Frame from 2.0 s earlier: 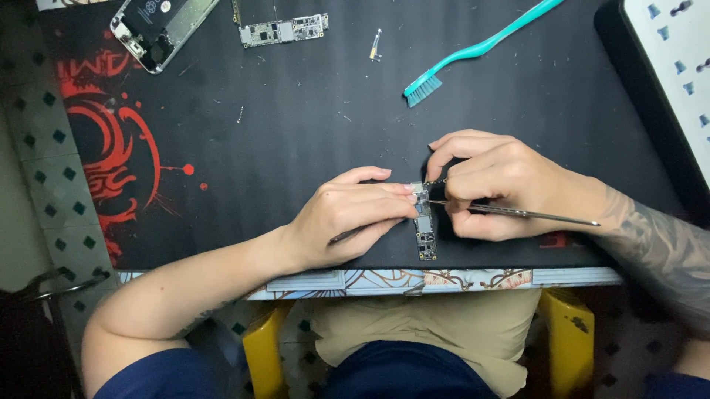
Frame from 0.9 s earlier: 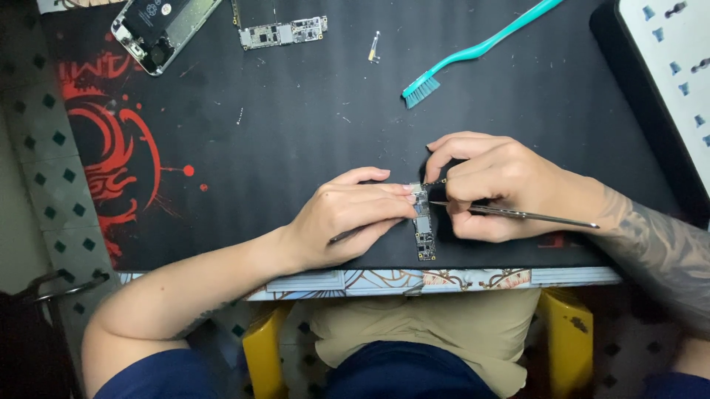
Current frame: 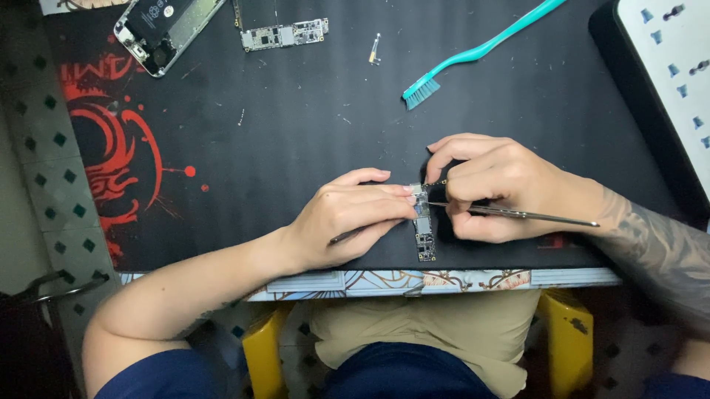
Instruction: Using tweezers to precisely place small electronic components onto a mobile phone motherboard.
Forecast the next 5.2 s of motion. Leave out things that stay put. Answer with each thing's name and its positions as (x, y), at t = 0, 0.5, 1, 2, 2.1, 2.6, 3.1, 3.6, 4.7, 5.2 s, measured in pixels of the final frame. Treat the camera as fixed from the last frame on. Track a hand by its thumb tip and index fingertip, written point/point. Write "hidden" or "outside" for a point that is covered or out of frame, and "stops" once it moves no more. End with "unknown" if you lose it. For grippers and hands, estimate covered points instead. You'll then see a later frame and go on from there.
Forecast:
right hand: (443, 212)/(469, 219) (443, 211)/(481, 215) (442, 215)/(481, 218) (439, 212)/(480, 216) (442, 215)/(482, 218) (439, 212)/(476, 216) (442, 210)/(483, 214) (443, 212)/(483, 216) stops

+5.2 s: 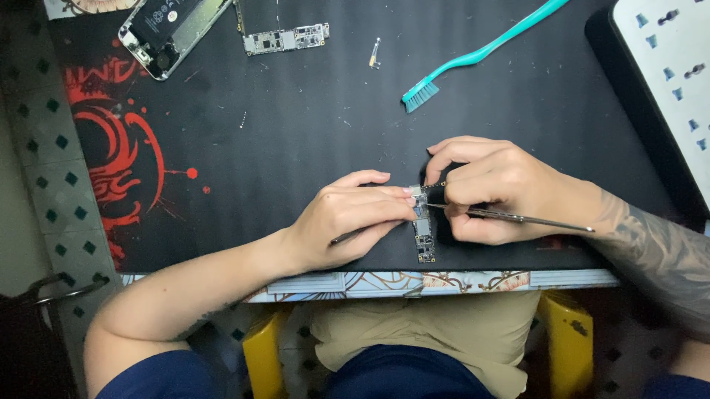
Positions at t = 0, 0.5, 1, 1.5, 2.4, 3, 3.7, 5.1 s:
right hand: (441, 216)/(478, 219) (440, 215)/(476, 217) (440, 212)/(478, 219) (443, 209)/(468, 219) (441, 214)/(477, 217) (440, 213)/(478, 217) (440, 208)/(463, 220) (439, 206)/(464, 219)

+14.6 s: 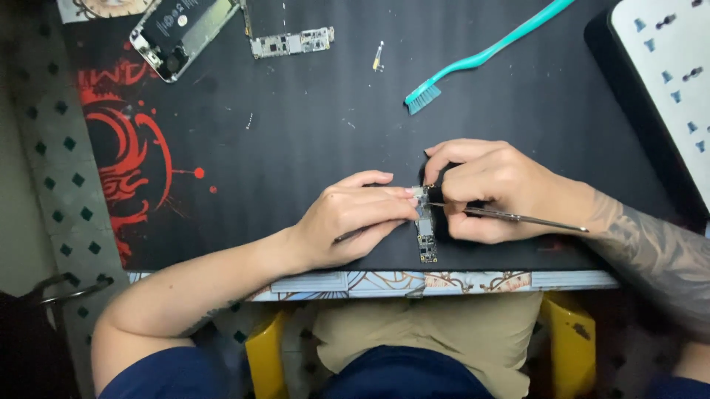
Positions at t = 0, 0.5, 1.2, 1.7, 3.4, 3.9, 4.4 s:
long metal tweezers: (508, 216) (508, 217) (505, 214) (505, 214) (505, 181) (485, 187) (481, 181)
narrow phone motherboard: (425, 224) (426, 224) (425, 225) (424, 223) (432, 237) stops
right hand: (440, 210)/(466, 219) (442, 207)/(466, 217) (438, 207)/(462, 216) (437, 209)/(477, 213) (443, 166)/(438, 169) (434, 176)/(427, 177) (434, 174)/(431, 174)

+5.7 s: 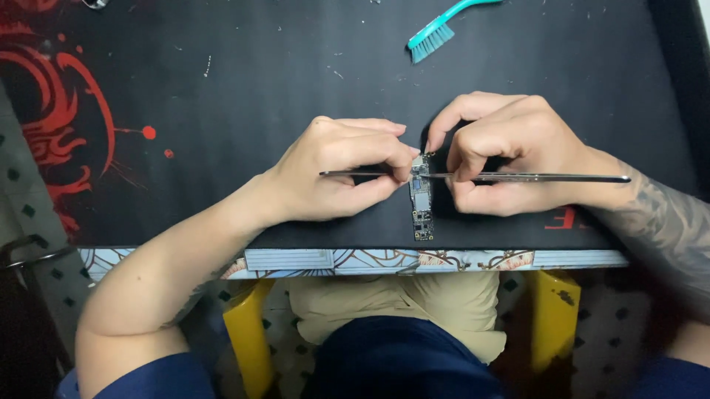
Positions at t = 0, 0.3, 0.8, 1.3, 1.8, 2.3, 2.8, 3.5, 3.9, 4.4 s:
long metal tweezers: (524, 177) (524, 176) (546, 154) (543, 155) (524, 173) (523, 180) (529, 176) (524, 187) (529, 184) (528, 181)
thin dark metal tool: (355, 173) (355, 172) (356, 172) (350, 162) (357, 182) (359, 181) (359, 180) (364, 186) (364, 185) (358, 185)
left hand: (396, 168)/(398, 179) (396, 167)/(396, 179) (400, 174)/(397, 182) (411, 177)/(404, 170) (396, 171)/(398, 188) (397, 170)/(401, 186) (398, 170)/(402, 187) (403, 179)/(407, 191) (403, 176)/(404, 192) (401, 190)/(395, 205)
right hand: (442, 177)/(482, 185) (445, 175)/(490, 184) (455, 166)/(479, 171) (445, 174)/(479, 173) (432, 181)/(480, 183) (437, 180)/(480, 187) (442, 180)/(487, 187) (441, 194)/(481, 198) (446, 197)/(487, 201) (441, 192)/(474, 195)

